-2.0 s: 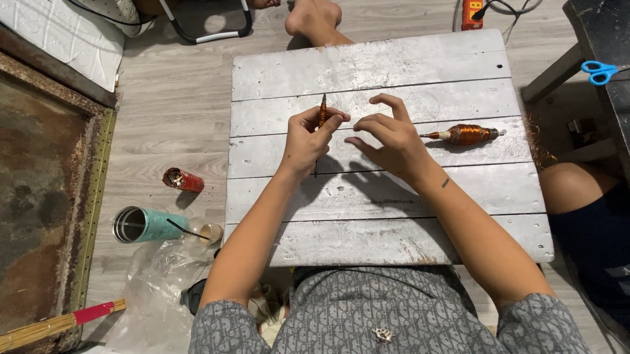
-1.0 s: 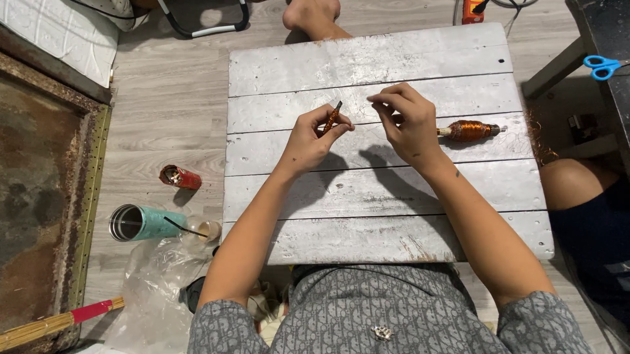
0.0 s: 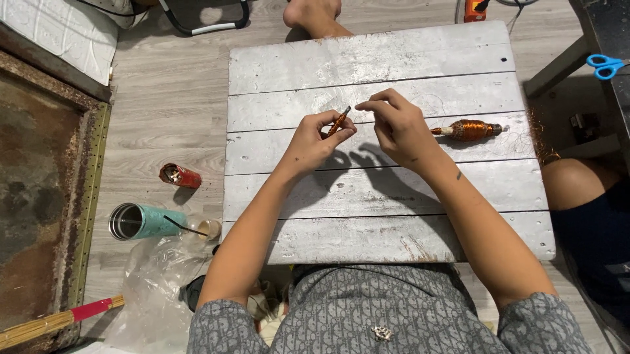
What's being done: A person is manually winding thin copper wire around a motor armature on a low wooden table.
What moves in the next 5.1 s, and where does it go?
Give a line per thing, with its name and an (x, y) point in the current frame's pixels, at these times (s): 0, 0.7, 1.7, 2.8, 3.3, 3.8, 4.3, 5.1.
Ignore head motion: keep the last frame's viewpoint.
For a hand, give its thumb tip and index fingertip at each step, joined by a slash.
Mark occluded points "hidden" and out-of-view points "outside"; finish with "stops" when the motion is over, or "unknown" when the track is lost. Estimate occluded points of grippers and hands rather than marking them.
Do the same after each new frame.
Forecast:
thin metal rod wound with copper wire: (336, 125) (341, 131) (337, 122) (334, 123) (332, 119) (331, 121) (317, 112) (302, 105)
left hand: (352, 133)/(352, 130) (354, 141)/(358, 135) (358, 129)/(359, 124) (355, 126)/(356, 125) (352, 121)/(352, 120) (350, 117)/(352, 114) (336, 106)/(336, 107) (321, 96)/(321, 98)
right hand: (377, 113)/(361, 108) (370, 126)/(367, 123) (381, 110)/(368, 109) (386, 99)/(382, 100) (382, 103)/(382, 102) (382, 105)/(375, 104) (358, 129)/(349, 123) (368, 120)/(369, 120)

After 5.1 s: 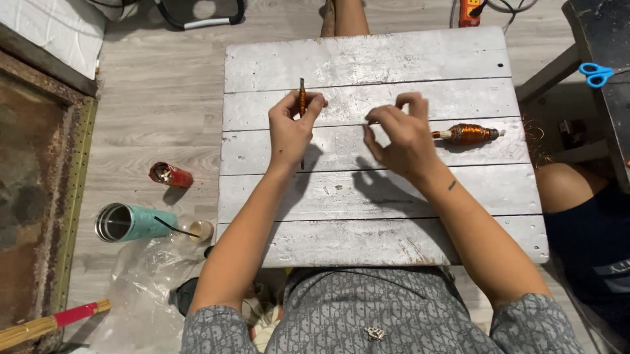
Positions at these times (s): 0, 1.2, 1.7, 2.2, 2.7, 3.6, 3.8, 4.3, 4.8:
thin metal rod wound with copper wire: (302, 104) (329, 111) (332, 114) (330, 113) (336, 118) (336, 118) (338, 115) (344, 114) (340, 127)
left hand: (322, 96)/(322, 99) (339, 112)/(343, 118) (344, 116)/(347, 120) (343, 115)/(346, 119) (347, 119)/(350, 124) (347, 119)/(349, 124) (342, 115)/(349, 127) (350, 109)/(352, 126) (345, 117)/(353, 132)
right hand: (367, 122)/(368, 122) (356, 123)/(358, 109) (356, 122)/(358, 110) (361, 121)/(359, 117) (364, 118)/(360, 119) (367, 118)/(363, 120) (369, 117)/(364, 120) (366, 113)/(363, 116) (362, 129)/(356, 127)

